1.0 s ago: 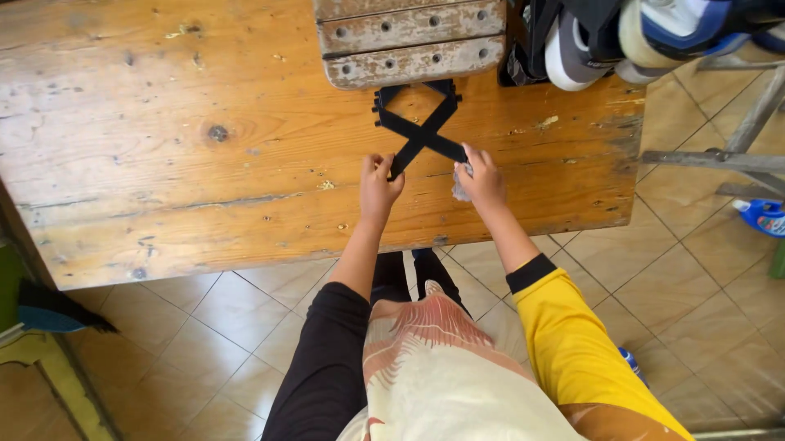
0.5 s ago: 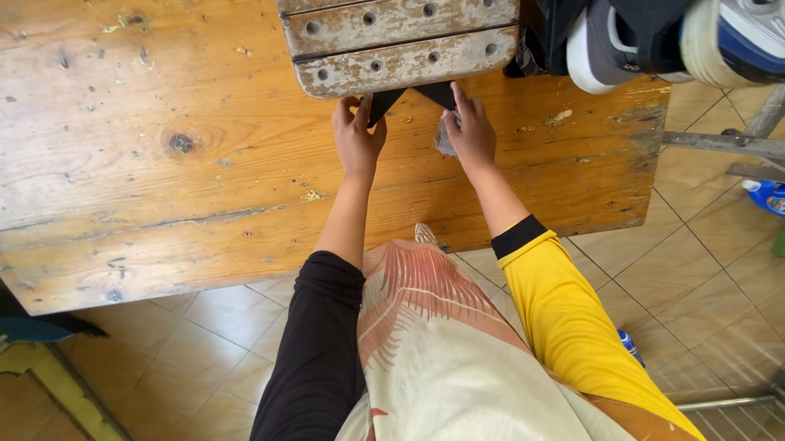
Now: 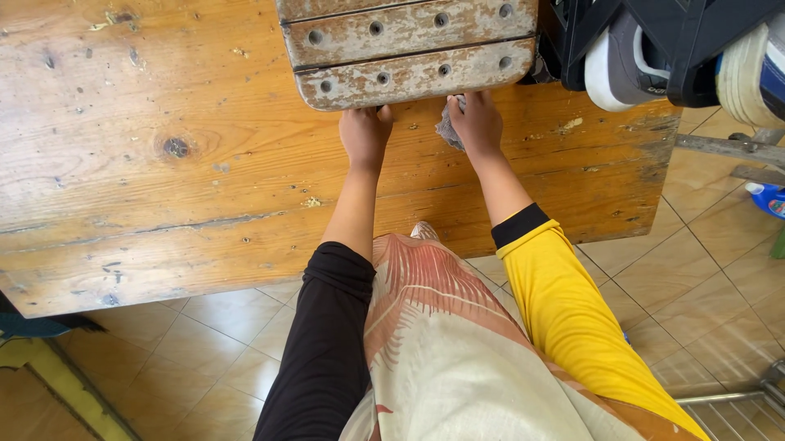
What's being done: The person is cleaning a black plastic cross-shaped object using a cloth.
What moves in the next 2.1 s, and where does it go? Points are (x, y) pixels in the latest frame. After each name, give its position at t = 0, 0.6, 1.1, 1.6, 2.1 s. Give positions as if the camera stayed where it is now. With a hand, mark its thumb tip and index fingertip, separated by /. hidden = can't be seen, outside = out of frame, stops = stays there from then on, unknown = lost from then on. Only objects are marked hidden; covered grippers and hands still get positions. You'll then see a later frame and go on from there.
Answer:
small grey cloth: (449, 127) (448, 135) (443, 129) (458, 213) (411, 280)
left hand: (386, 105)/(377, 102) (382, 113)/(374, 112) (383, 109)/(370, 91) (379, 183)/(357, 156) (346, 286)/(298, 267)
right hand: (453, 97)/(463, 81) (447, 108)/(459, 89) (448, 99)/(460, 87) (449, 209)/(480, 192) (404, 272)/(402, 246)

